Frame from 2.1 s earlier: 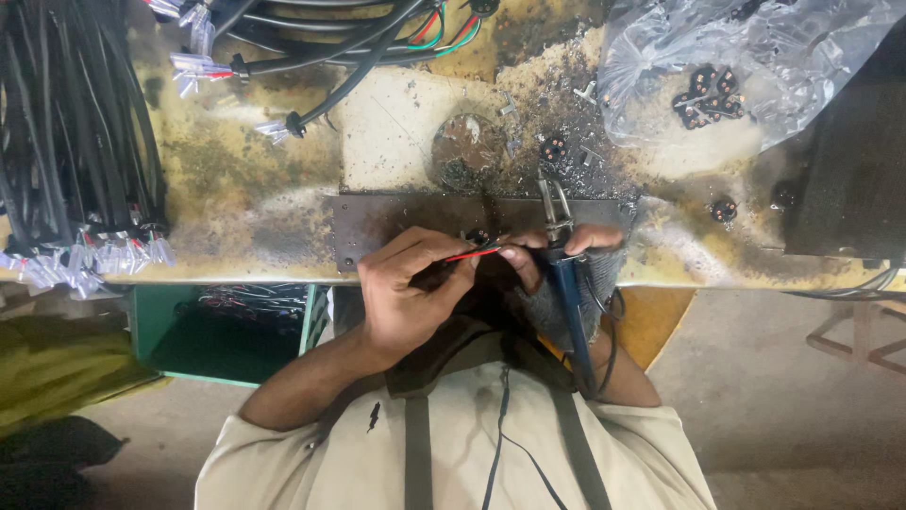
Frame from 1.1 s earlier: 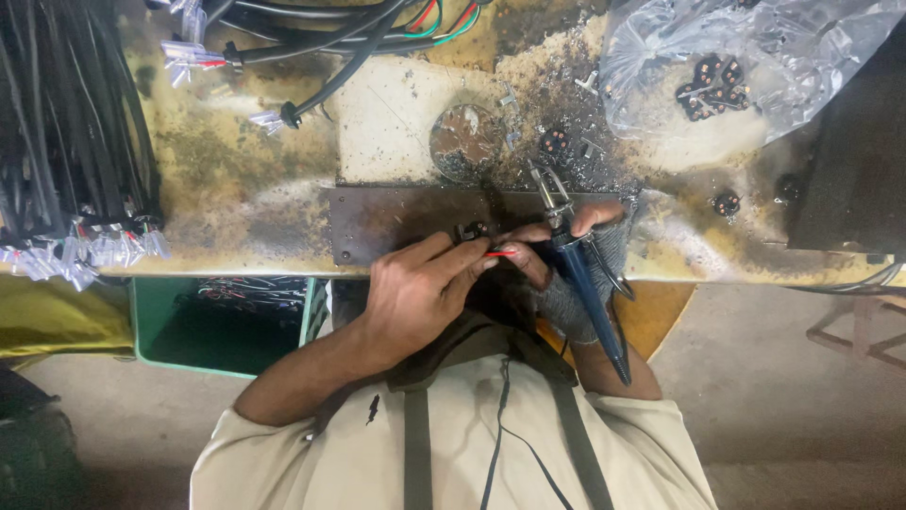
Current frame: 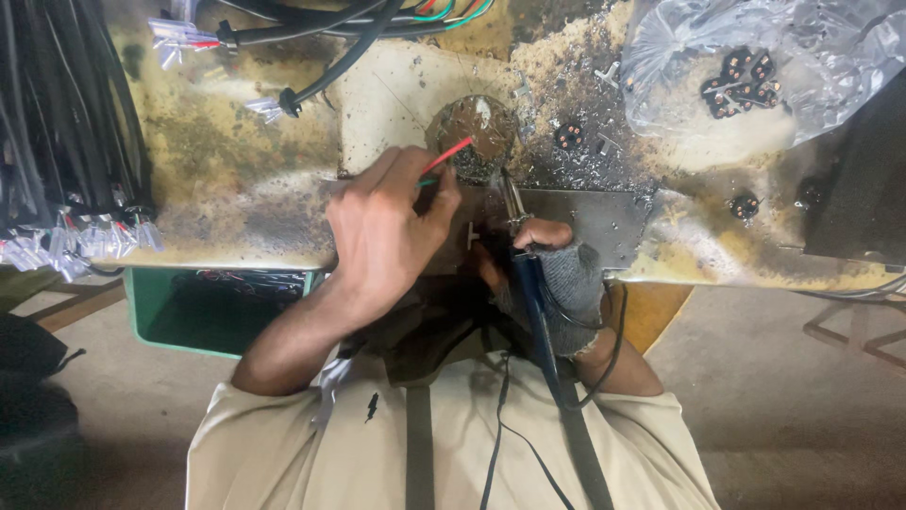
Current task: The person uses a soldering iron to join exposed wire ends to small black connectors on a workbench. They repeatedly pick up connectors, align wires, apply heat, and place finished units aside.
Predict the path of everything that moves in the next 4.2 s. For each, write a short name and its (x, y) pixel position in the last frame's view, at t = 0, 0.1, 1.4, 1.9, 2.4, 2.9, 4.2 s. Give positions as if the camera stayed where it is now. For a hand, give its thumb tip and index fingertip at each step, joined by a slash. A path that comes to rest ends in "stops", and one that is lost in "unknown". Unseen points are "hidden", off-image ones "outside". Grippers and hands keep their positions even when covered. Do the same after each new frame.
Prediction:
blue-handled soldering iron: (529, 280) (534, 283) (559, 320) (578, 318) (572, 316) (588, 313) (564, 262)
black cable with red and green wires: (423, 187) (429, 209) (468, 248) (469, 248) (470, 248) stops
left hand: (448, 176)/(434, 175) (458, 198)/(445, 193) (493, 241)/(479, 234) (496, 240)/(480, 231) stops
right hand: (491, 254)/(526, 239) (486, 259)/(513, 239) (542, 291)/(556, 293) (557, 279)/(574, 274) (556, 280)/(568, 276) (567, 280)/(578, 281) (539, 234)/(542, 210)

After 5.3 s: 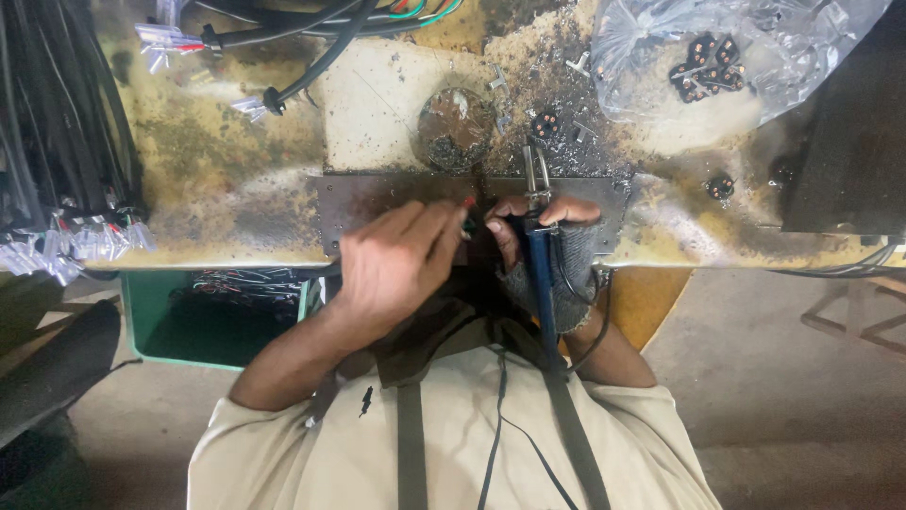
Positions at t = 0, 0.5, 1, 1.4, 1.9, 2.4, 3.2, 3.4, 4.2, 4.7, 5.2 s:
blue-handled soldering iron: (539, 255) (529, 259) (518, 256) (520, 259) (554, 302) (553, 304) (583, 301) (583, 301) (573, 304) (680, 160) (731, 151)
black cable with red and green wires: (453, 227) (415, 218) (433, 260) (445, 240) (451, 241) (456, 241) (459, 244) (458, 246) (458, 247) (463, 238) (461, 236)
left hand: (453, 212)/(446, 207) (440, 197)/(431, 204) (472, 253)/(472, 249) (459, 236)/(452, 226) (475, 233)/(461, 228) (481, 235)/(461, 233) (480, 235)/(460, 232) (479, 236)/(459, 233) (478, 239)/(459, 236) (482, 229)/(465, 225) (482, 233)/(463, 230)
right hand: (496, 218)/(541, 217) (469, 239)/(524, 220) (481, 251)/(511, 223) (480, 246)/(513, 219) (528, 273)/(547, 274) (527, 279)/(543, 275) (552, 269)/(563, 263) (551, 271)/(566, 266) (546, 274)/(565, 268) (649, 128)/(694, 115) (697, 98)/(762, 85)

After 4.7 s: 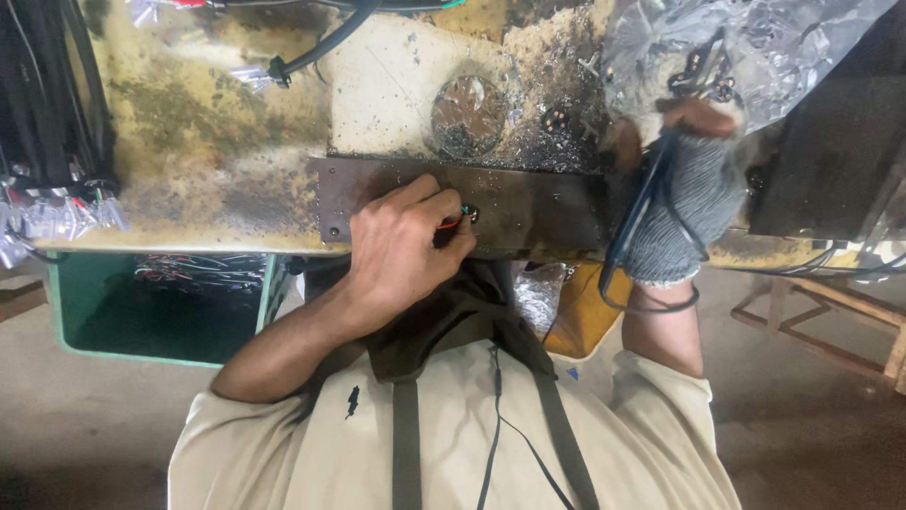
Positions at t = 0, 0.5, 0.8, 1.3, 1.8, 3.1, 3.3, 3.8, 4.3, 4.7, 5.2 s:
blue-handled soldering iron: (658, 164) (704, 159) (601, 217) (547, 250) (536, 238) (521, 230) (531, 239) (546, 239) stops
black cable with red and green wires: (443, 231) (441, 229) (440, 227) (434, 231) (432, 236) outside outside hidden hidden hidden hidden
black cable with red and green wires: hidden hidden hidden hidden hidden hidden outside (464, 242) (460, 239) (437, 230) (436, 226)
small round black connector: hidden (675, 95) (581, 187) (531, 202) (486, 215) (471, 207) (477, 204) (471, 199) stops
left hand: (466, 222)/(450, 218) (466, 226)/(447, 223) (468, 219)/(449, 220) (464, 223)/(443, 223) (458, 226)/(439, 227) (50, 129)/(25, 140) outside (469, 256)/(451, 249) (473, 227)/(466, 252) (467, 211)/(453, 224) (457, 214)/(454, 203)
right hand: (630, 131)/(674, 123) (677, 107)/(735, 99) (577, 194)/(593, 172) (552, 226)/(546, 196) (480, 218)/(536, 195) (468, 215)/(517, 204) (482, 212)/(526, 201) (496, 218)/(530, 203) (491, 217)/(505, 203) (483, 222)/(520, 213) (489, 222)/(540, 207)

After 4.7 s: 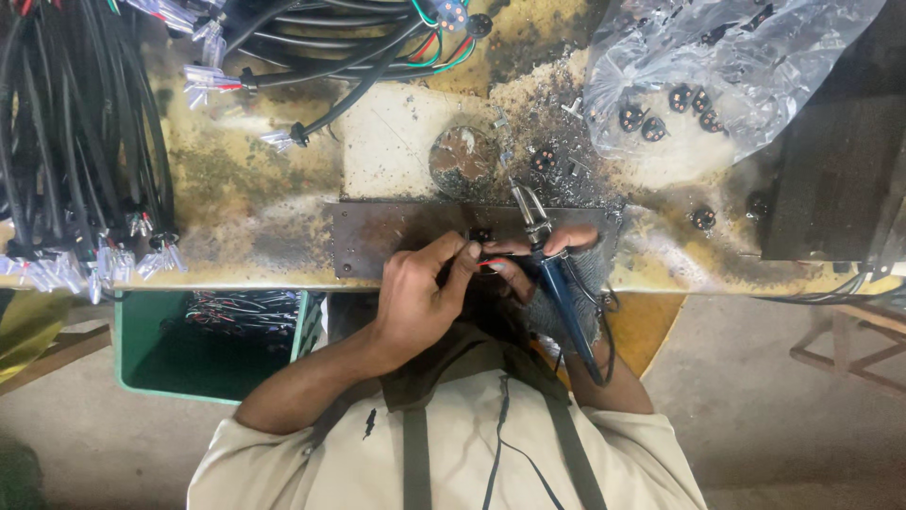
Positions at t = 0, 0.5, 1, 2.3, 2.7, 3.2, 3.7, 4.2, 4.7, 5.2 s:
blue-handled soldering iron: (555, 276) (551, 275) (551, 275) (538, 285) (533, 290) (553, 332) (559, 331) (553, 337) (565, 337) (563, 334)
black cable with red and green wires: (452, 266) (448, 262) (455, 261) (422, 217) (433, 246) (445, 276) (452, 273) (455, 280) (459, 274) (460, 273)
left hand: (477, 247)/(465, 260) (467, 250)/(463, 240) (477, 253)/(476, 237) (437, 204)/(430, 193) (460, 239)/(458, 231) (470, 262)/(463, 257) (474, 265)/(465, 256) (474, 268)/(468, 258) (483, 268)/(470, 256) (481, 268)/(470, 255)
right hand: (497, 258)/(531, 248) (500, 257)/(547, 241) (501, 253)/(542, 245) (490, 267)/(524, 251) (480, 279)/(530, 256) (527, 306)/(543, 298) (535, 298)/(551, 293) (530, 297)/(534, 301) (532, 309)/(549, 306) (535, 312)/(550, 309)

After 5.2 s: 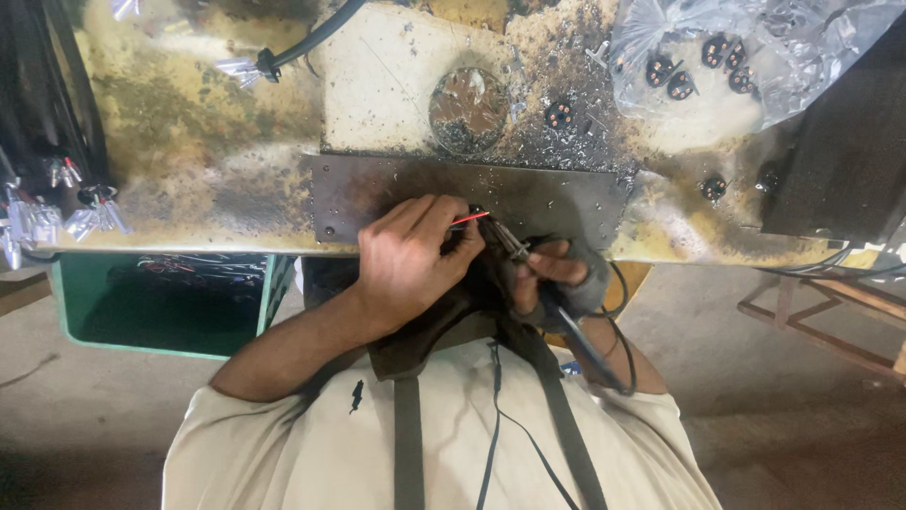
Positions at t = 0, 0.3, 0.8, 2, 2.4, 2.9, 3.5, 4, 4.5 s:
blue-handled soldering iron: (549, 296) (559, 286) (522, 256) (525, 237) (532, 234) (537, 239) (498, 242) (510, 243) (537, 274)
black cable with red and green wires: (449, 232) (449, 230) (443, 230) (452, 225) (459, 222) (412, 166) (436, 218) (421, 225) (442, 233)
small round black connector: (476, 213) (476, 213) (476, 213) (465, 203) (473, 198) (460, 183) (467, 217) (464, 205) (462, 207)
left hand: (472, 227)/(461, 213) (472, 223)/(458, 211) (458, 235)/(455, 210) (451, 227)/(450, 217) (456, 226)/(456, 214) (429, 142)/(416, 149) (439, 212)/(433, 217) (441, 222)/(436, 214) (458, 216)/(442, 217)
right hand: (522, 272)/(538, 270) (527, 259)/(557, 244) (466, 233)/(512, 225) (474, 218)/(525, 204) (482, 210)/(535, 200) (478, 212)/(537, 202) (453, 230)/(497, 209) (481, 237)/(509, 204) (500, 246)/(539, 221)

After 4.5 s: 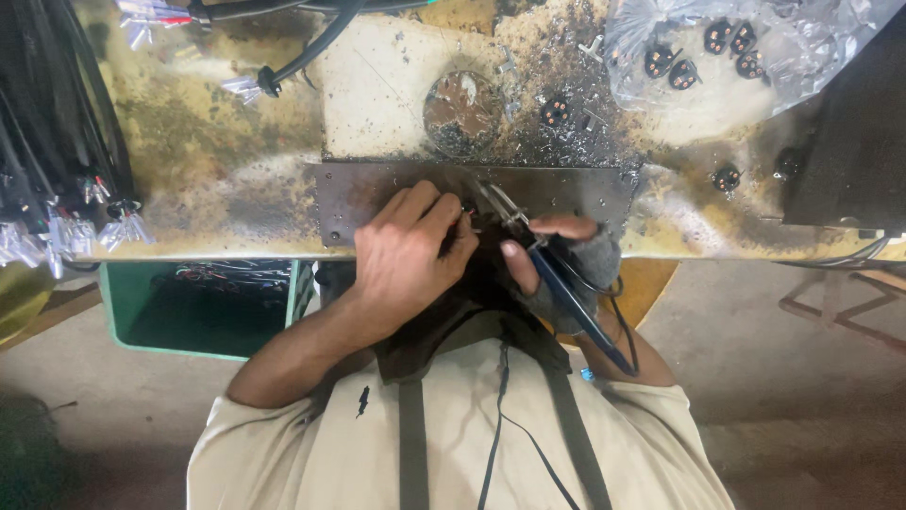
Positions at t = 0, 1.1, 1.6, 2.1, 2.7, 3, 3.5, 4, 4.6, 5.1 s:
blue-handled soldering iron: (549, 273) (563, 297) (566, 294) (555, 303) (709, 130) (610, 217) (626, 208) (539, 234) (532, 230) (523, 228)
black cable with red and green wires: (450, 235) (474, 228) (474, 225) (470, 229) (465, 223) (464, 218) (471, 216) (460, 228) (391, 176) outside
small round black connector: (467, 208) (480, 213) (480, 213) (477, 214) (478, 208) (478, 206) (482, 202) (472, 208) (441, 159) hidden
small round black connector: hidden hidden hidden hidden (685, 80) (589, 184) (599, 172) (488, 208) (491, 201) (476, 198)
left hand: (467, 217)/(450, 219) (471, 230)/(457, 219) (471, 224)/(459, 216) (469, 226)/(457, 217) (471, 222)/(459, 213) (472, 216)/(460, 209) (476, 215)/(464, 206) (467, 221)/(455, 214) (380, 195)/(366, 178) (105, 146)/(92, 170)
right hand: (511, 246)/(549, 220) (532, 268)/(551, 259) (533, 267)/(549, 267) (530, 254)/(532, 260) (714, 67)/(758, 47) (599, 193)/(598, 175) (600, 188)/(609, 148) (488, 207)/(536, 196) (479, 208)/(524, 188) (470, 206)/(517, 188)

